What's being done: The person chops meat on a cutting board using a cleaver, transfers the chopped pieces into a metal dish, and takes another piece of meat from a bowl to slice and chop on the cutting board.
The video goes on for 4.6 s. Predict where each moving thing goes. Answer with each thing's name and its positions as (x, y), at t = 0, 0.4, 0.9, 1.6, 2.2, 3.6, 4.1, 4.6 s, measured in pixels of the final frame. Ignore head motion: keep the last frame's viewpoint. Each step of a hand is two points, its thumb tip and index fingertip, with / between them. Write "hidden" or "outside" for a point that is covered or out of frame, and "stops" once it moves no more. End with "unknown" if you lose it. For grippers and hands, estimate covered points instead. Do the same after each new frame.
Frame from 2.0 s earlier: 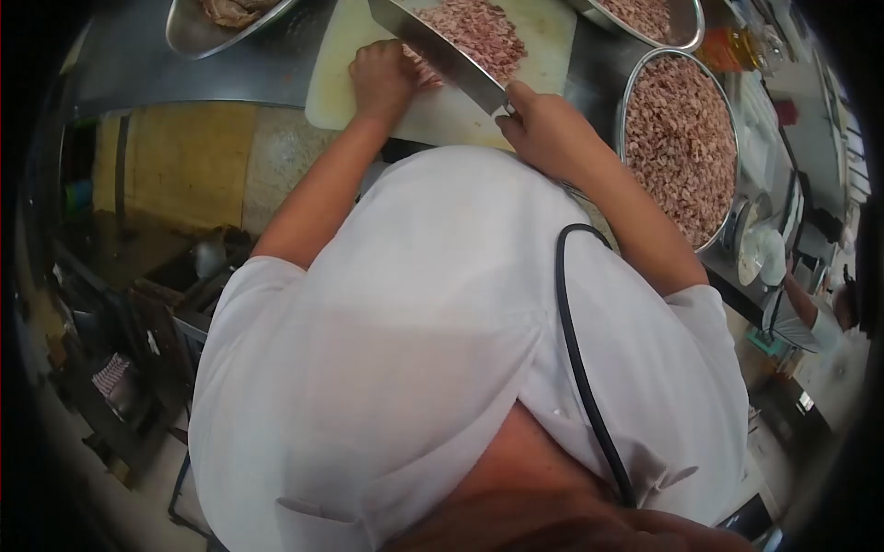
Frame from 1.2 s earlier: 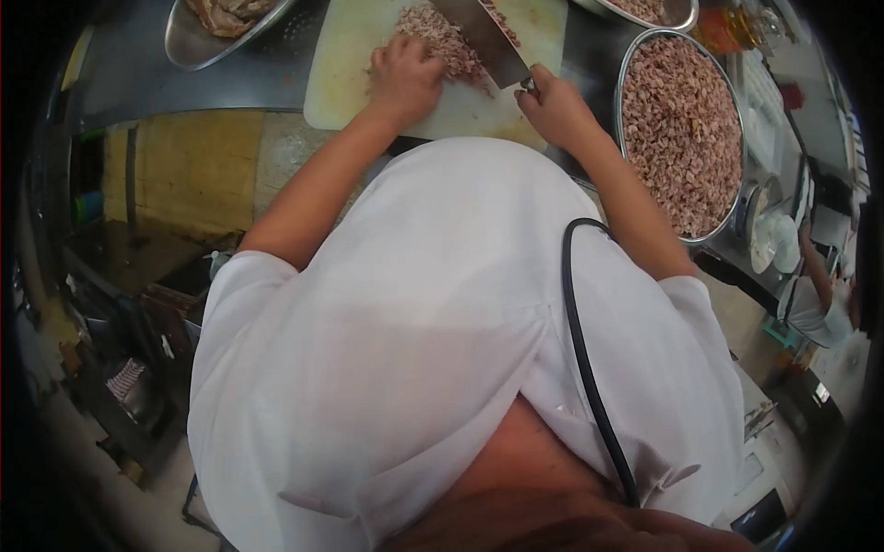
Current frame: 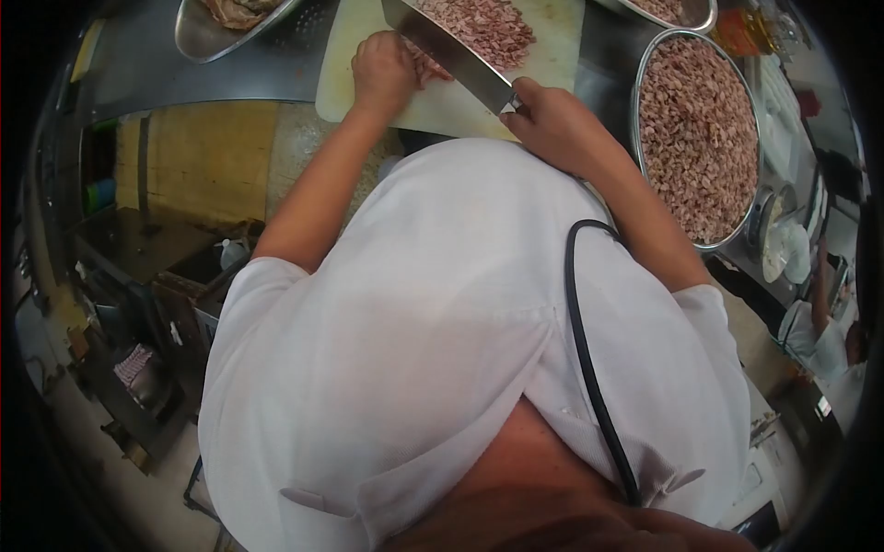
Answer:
steel cleaver: (453, 52) (413, 27) (415, 20) (438, 48) (408, 24) (389, 27) (422, 52) (415, 41)
left hand: (403, 45)/(399, 38) (407, 49)/(405, 42) (438, 80)/(438, 67) (404, 49)/(401, 43) (399, 49)/(394, 40) (400, 58)/(396, 52) (419, 64)/(400, 56) (400, 61)/(392, 55)
right hand: (508, 112)/(526, 107) (465, 74)/(476, 64) (465, 71)/(473, 62) (498, 109)/(507, 99) (461, 72)/(466, 62) (449, 74)/(448, 68) (486, 108)/(496, 98) (468, 88)/(476, 78)

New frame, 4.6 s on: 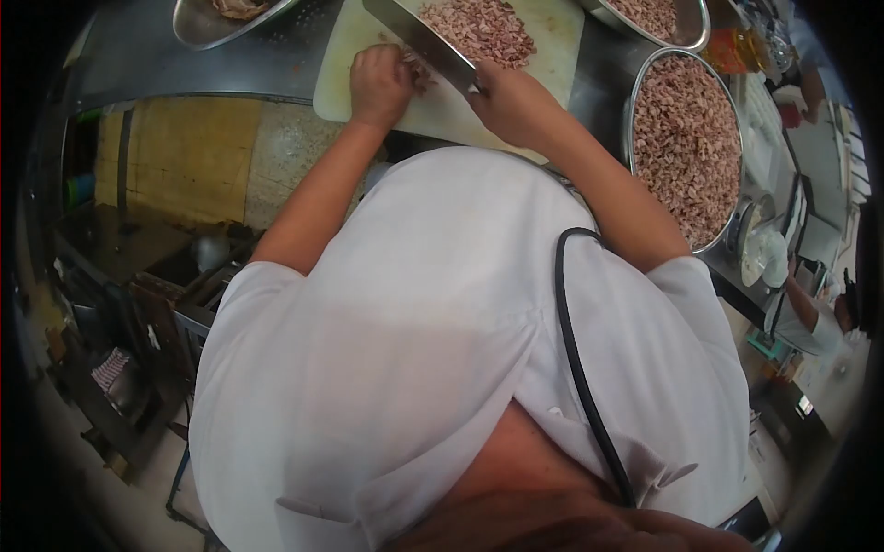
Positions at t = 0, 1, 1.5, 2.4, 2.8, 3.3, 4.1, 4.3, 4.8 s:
steel cleaver: (425, 44) (418, 54) (426, 53) (397, 46) (419, 53) (395, 40) (448, 49) (421, 35) (426, 44)
bunch of meat strips: (417, 72) (417, 76) (419, 76) (412, 81) (411, 81) (406, 77) (438, 78) stops
left hand: (405, 63)/(398, 56) (401, 65)/(400, 57) (400, 69)/(399, 61) (400, 70)/(399, 65) (394, 73)/(394, 67) (403, 77)/(394, 66) (436, 77)/(433, 67) stops
right hand: (475, 94)/(482, 85) (477, 109)/(483, 101) (489, 107)/(493, 95) (454, 96)/(459, 86) (480, 103)/(487, 92) (444, 79)/(451, 72) (502, 108)/(514, 101) (468, 83)/(477, 77) (477, 94)/(487, 88)

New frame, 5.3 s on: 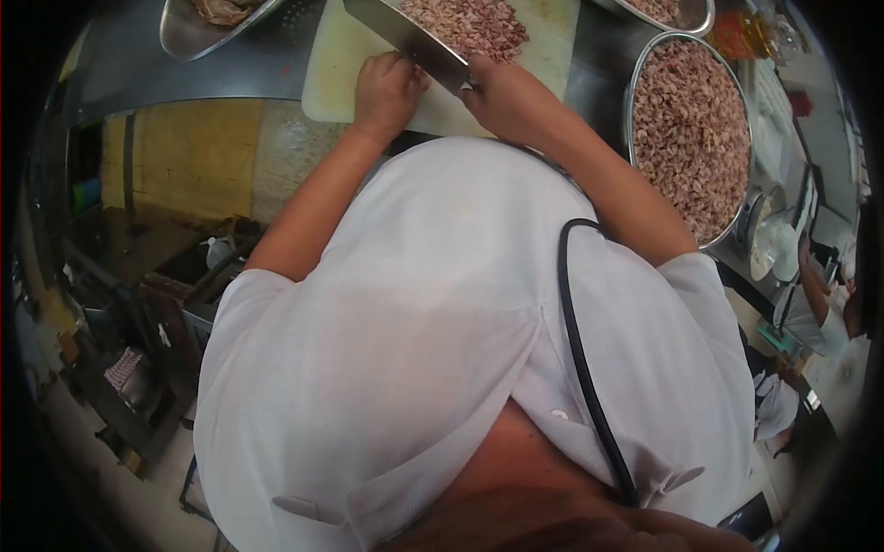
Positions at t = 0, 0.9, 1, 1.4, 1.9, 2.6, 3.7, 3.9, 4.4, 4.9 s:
steel cleaver: (413, 43) (399, 30) (407, 37) (388, 27) (381, 30) (423, 33) (496, 31) (552, 76) (522, 84) (446, 65)
pile of chopped meat: (470, 26) (470, 26) (470, 26) (470, 26) (470, 26) (475, 15) (448, 50) (447, 47) (443, 38) (415, 15)
left hand: (413, 75)/(412, 65) (400, 77)/(399, 67) (400, 78)/(400, 67) (404, 77)/(404, 68) (401, 84)/(402, 77) (382, 104)/(366, 80) (461, 91)/(393, 25) (462, 93)/(415, 17) (480, 88)/(471, 16) (464, 49)/outside
right hand: (464, 92)/(478, 84) (443, 71)/(458, 65) (455, 79)/(471, 71) (436, 72)/(448, 70) (428, 70)/(442, 64) (465, 75)/(475, 65) (535, 110)/(550, 100) (569, 154)/(573, 161) (526, 158)/(528, 163) (448, 105)/(459, 111)

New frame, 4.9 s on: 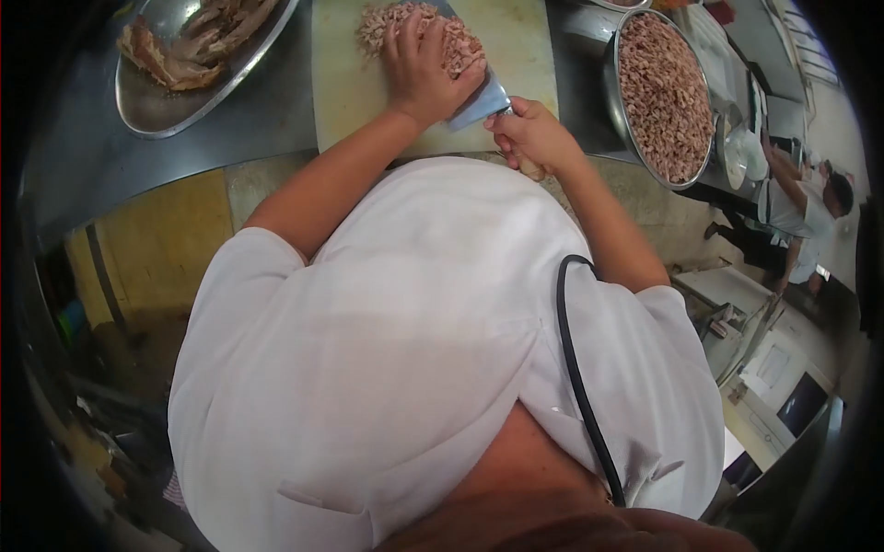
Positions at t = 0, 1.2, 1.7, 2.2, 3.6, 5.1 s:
steel cleaver: (472, 86) hidden outside (502, 24) (443, 62) (373, 77)
pile of chopped meat: (428, 41) hidden outside hidden hidden hidden
small bunch of meat scraps: hidden hidden (489, 85) (489, 85) (405, 69) (347, 76)

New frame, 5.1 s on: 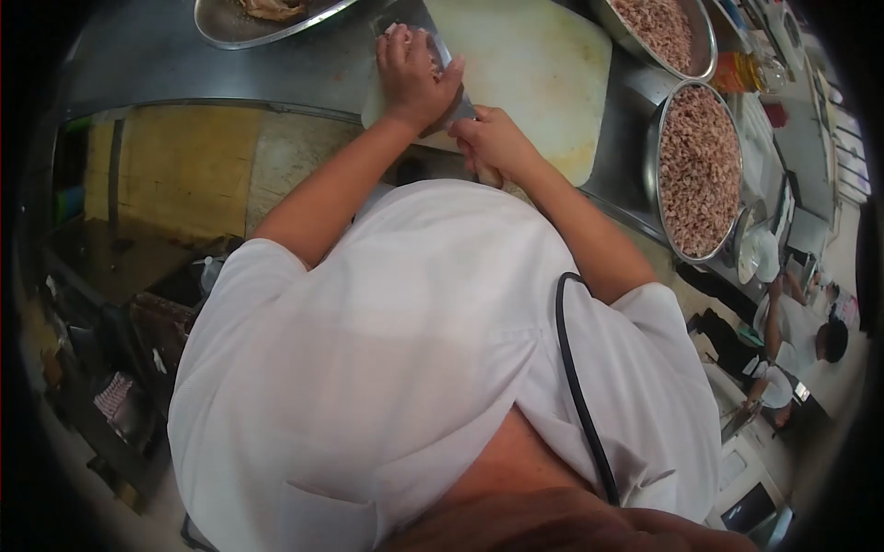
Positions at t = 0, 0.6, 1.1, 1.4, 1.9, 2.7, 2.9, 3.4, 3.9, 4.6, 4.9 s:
steel cleaver: (437, 62) (695, 92) (756, 173) (674, 97) (521, 50) (531, 39) (534, 33) (519, 30) (553, 54) (584, 109) (584, 102)
thick piece of cooked meat: hidden hidden hidden hidden hidden outside outside outside outside (454, 47) (470, 48)
left hand: (466, 64)/(427, 32) (734, 17)/outside outside outside outside outside outside outside outside (391, 47)/(380, 32) (445, 50)/(437, 17)
right hand: (450, 126)/(460, 137) (680, 138)/(674, 150) (722, 217)/(715, 217) (662, 179)/(654, 187) (550, 123)/(562, 130) (543, 109)/(548, 119) (543, 105)/(546, 115) (534, 102)/(543, 109) (561, 118)/(565, 131) (587, 169)/(583, 171) (587, 167)/(584, 167)

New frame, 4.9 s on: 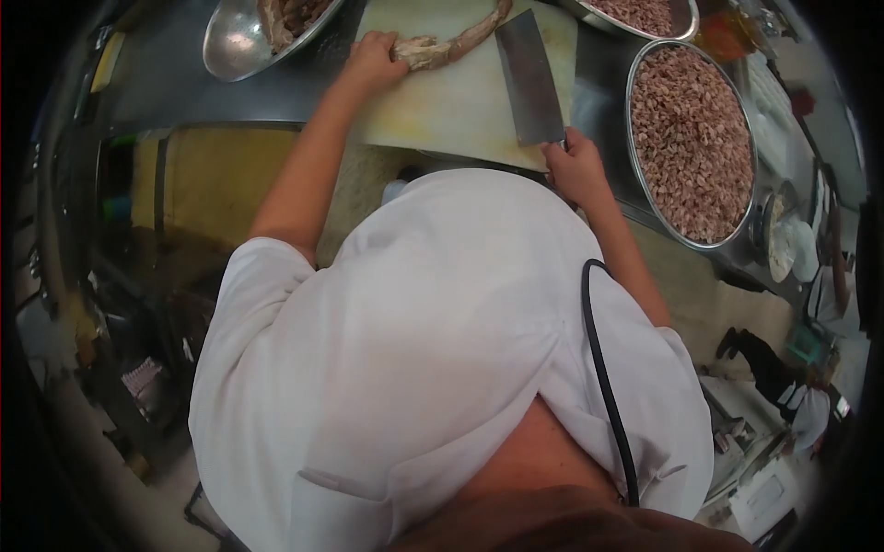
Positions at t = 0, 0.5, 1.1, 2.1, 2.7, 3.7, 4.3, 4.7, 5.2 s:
steel cleaver: (530, 79) (503, 31) (474, 69) (476, 73) (461, 71) (463, 68) (447, 62) (420, 81) (414, 92)
thick piece of cooked meat: (423, 52) (407, 55) (370, 52) (376, 76) (286, 98) (295, 79) (363, 70) (348, 63) (338, 56)
left hand: (399, 58)/(391, 31) (396, 77)/(390, 59) (409, 82)/(399, 61) (392, 72)/(382, 60) (450, 80)/(462, 41) (439, 71)/(450, 27) (402, 88)/(397, 68) (409, 72)/(401, 65) (411, 78)/(390, 68)
right hand: (544, 145)/(547, 147) (501, 111)/(513, 111) (510, 131)/(529, 139) (505, 135)/(523, 139) (394, 221)/(368, 165) (503, 136)/(514, 126) (503, 136)/(498, 111) (515, 162)/(501, 128) (512, 161)/(496, 124)

